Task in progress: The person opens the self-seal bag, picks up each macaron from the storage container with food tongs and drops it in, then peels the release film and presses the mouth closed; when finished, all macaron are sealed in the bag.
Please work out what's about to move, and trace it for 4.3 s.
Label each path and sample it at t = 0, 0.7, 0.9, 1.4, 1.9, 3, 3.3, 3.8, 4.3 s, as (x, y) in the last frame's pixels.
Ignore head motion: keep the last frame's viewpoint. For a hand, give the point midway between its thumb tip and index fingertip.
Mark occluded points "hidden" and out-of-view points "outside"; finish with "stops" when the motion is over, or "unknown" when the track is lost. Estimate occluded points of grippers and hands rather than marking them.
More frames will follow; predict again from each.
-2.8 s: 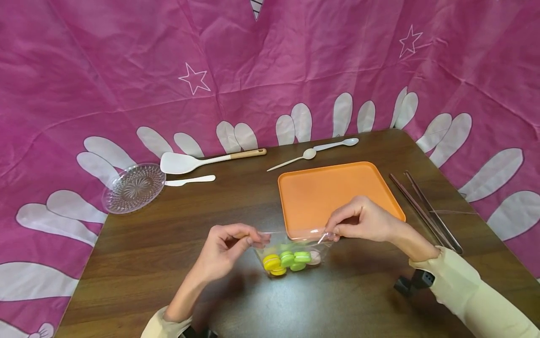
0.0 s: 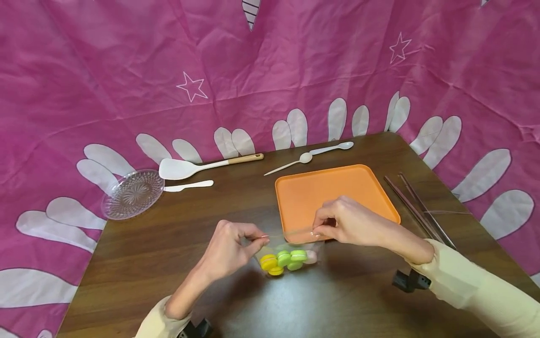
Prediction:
clear self-seal bag of macarons: (288, 254) (283, 254) (283, 253) (285, 253) (288, 251) (278, 251) (261, 223) (242, 205) (250, 216)
left hand: (266, 242) (267, 242) (264, 241) (258, 244) (276, 241) (249, 240) (230, 210) (209, 194) (213, 187)
right hand: (312, 237) (284, 242) (296, 239) (314, 238) (312, 235) (306, 234) (287, 202) (263, 188) (257, 187)

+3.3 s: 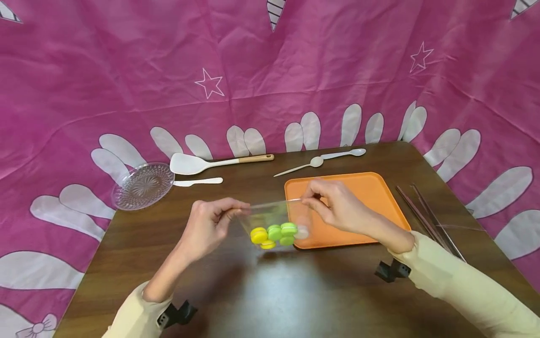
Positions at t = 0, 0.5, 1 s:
clear self-seal bag of macarons: (274, 225) (254, 206) (259, 216)
left hand: (244, 210) (222, 192) (224, 185)
right hand: (302, 206) (277, 190) (268, 188)

